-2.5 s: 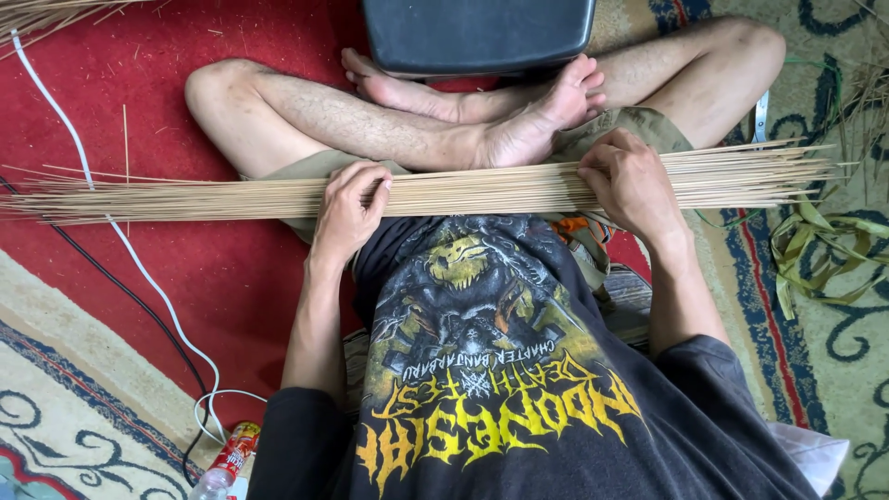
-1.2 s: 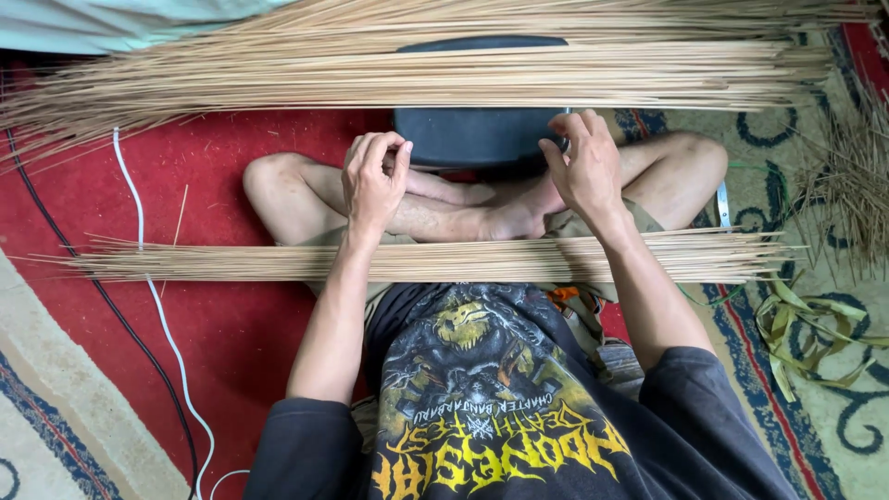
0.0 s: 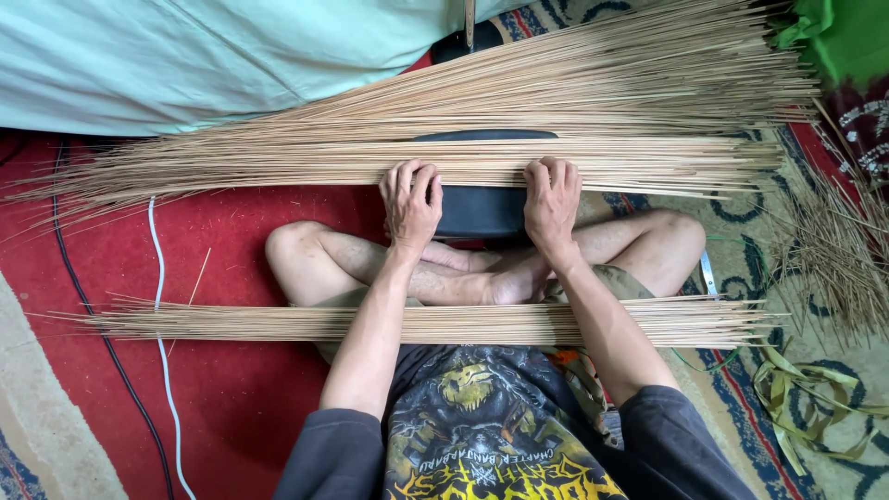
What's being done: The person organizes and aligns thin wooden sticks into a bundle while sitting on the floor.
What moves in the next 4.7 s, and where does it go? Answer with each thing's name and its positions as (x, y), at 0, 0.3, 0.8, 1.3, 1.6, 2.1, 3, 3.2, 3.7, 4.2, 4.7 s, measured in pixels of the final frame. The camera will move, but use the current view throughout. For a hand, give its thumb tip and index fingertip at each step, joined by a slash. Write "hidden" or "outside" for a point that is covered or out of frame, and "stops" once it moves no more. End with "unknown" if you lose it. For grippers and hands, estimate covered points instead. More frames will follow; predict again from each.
single thin wooden stick: hidden hidden (412, 183) (413, 183) (410, 184) (415, 194) (438, 278) hidden hidden hidden hidden
left hand: (441, 174)/(437, 170) (439, 169)/(436, 166) (451, 175)/(449, 170) (449, 177)/(448, 171) (438, 179)/(435, 172) (386, 201)/(388, 194) (383, 284)/(387, 282) (388, 305)/(392, 303) (389, 322)/(385, 317) (391, 320)/(379, 309) (410, 300)/(404, 282)
right hand: (523, 170)/(528, 172) (525, 167)/(530, 168) (520, 170)/(527, 170) (522, 169)/(527, 167) (525, 169)/(530, 167) (560, 181)/(566, 183) (584, 269)/(589, 269) (590, 293)/(590, 290) (587, 304)/(587, 298) (586, 302)/(595, 293) (579, 278)/(585, 278)

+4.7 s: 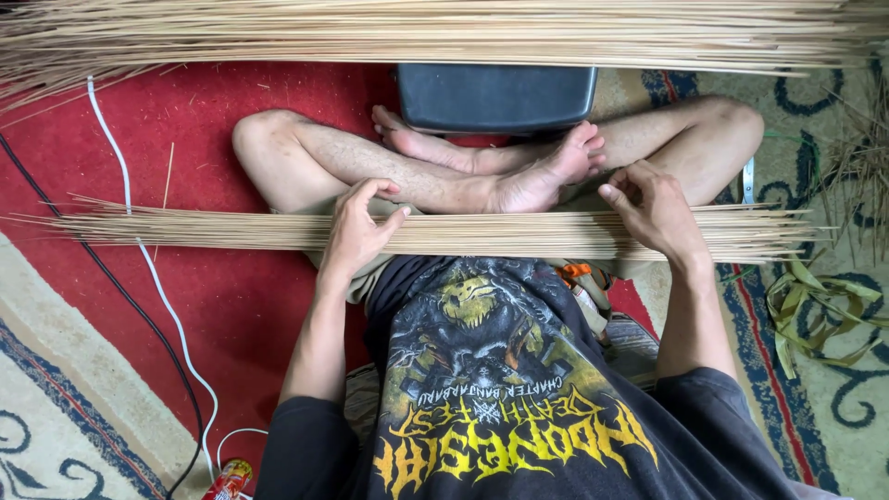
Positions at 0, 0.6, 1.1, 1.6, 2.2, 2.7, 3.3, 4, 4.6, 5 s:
single thin wooden stick: hidden hidden hidden (420, 73) (420, 73) (435, 88) (448, 133) hidden hidden hidden
left hand: (407, 213)/(400, 193) (453, 98)/(451, 94) (476, 84)/(466, 75) (480, 79)/(475, 75) (473, 78)/(471, 74) (425, 90)/(420, 84) (389, 135)/(385, 131) (383, 223)/(381, 222) (382, 234)/(379, 232) (410, 249)/(398, 208)
right hand: (602, 195)/(609, 195) (576, 105)/(591, 98) (563, 85)/(570, 85) (564, 79)/(572, 81) (565, 79)/(574, 80) (590, 90)/(600, 93) (598, 133)/(612, 132) (582, 214)/(585, 210) (584, 229)/(584, 224) (556, 246)/(559, 212)

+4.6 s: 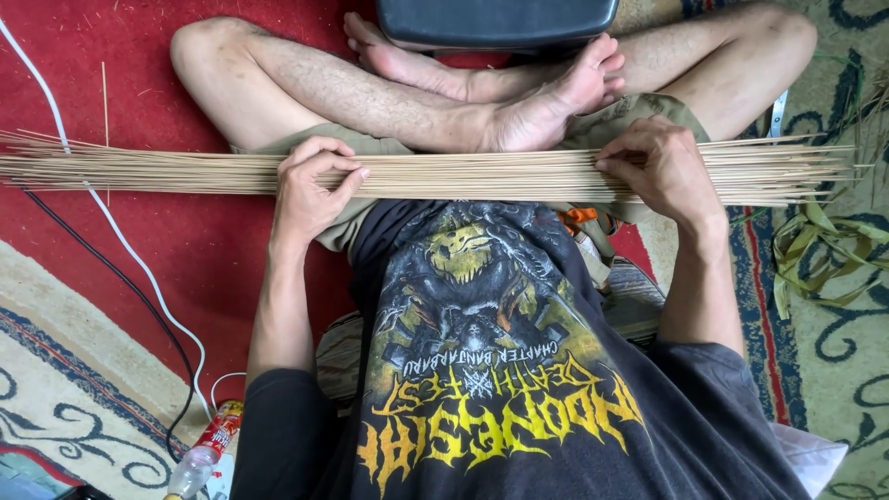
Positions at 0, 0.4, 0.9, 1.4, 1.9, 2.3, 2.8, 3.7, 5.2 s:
small bundle of thin wooden sticks: (433, 176) (434, 179) (434, 185) (432, 198) (430, 200) (427, 197) (429, 186) (431, 173) (431, 173)
left hand: (364, 170)/(360, 168) (396, 190)/(381, 141) (411, 199)/(411, 172) (403, 205)/(398, 191) (401, 208)/(401, 193) (397, 204)/(395, 189) (433, 195)/(427, 130) outside outside
right hand: (601, 167)/(602, 160) (567, 189)/(575, 147) (542, 205)/(542, 168) (547, 219)/(553, 200) (546, 220)/(539, 207) (547, 210)/(536, 194) (530, 206)/(532, 155) outside outside

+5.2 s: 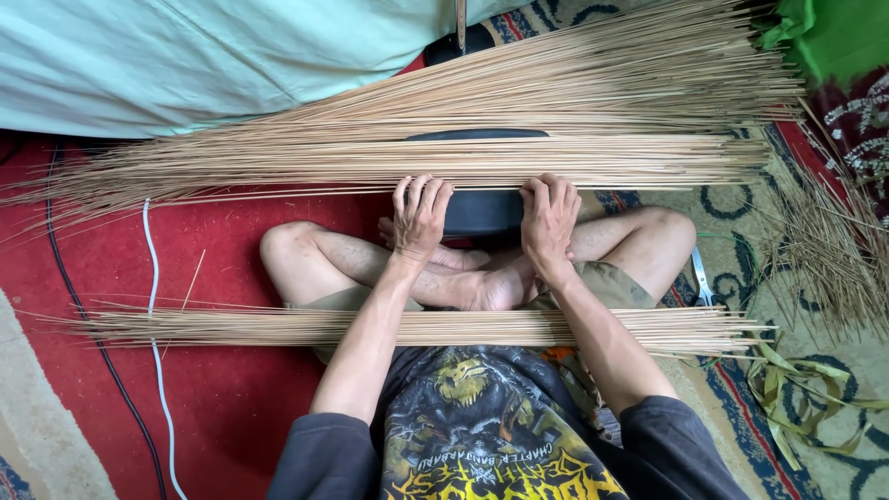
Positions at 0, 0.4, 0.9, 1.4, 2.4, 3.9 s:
small bundle of thin wooden sticks: (421, 328) (421, 328) (421, 328) (421, 328) (429, 310) (433, 319)
single thin wooden stick: (375, 192) (379, 200) (394, 219) (397, 249) hidden hidden
left hand: (453, 190)/(450, 184) (433, 199)/(430, 191) (409, 219)/(406, 214) (403, 248)/(402, 243) (408, 312)/(407, 311) (407, 321)/(406, 308)
right hand: (517, 187)/(525, 185) (527, 197)/(536, 194) (550, 214)/(560, 212) (551, 246)/(561, 243) (557, 300)/(563, 298) (558, 314)/(556, 301)

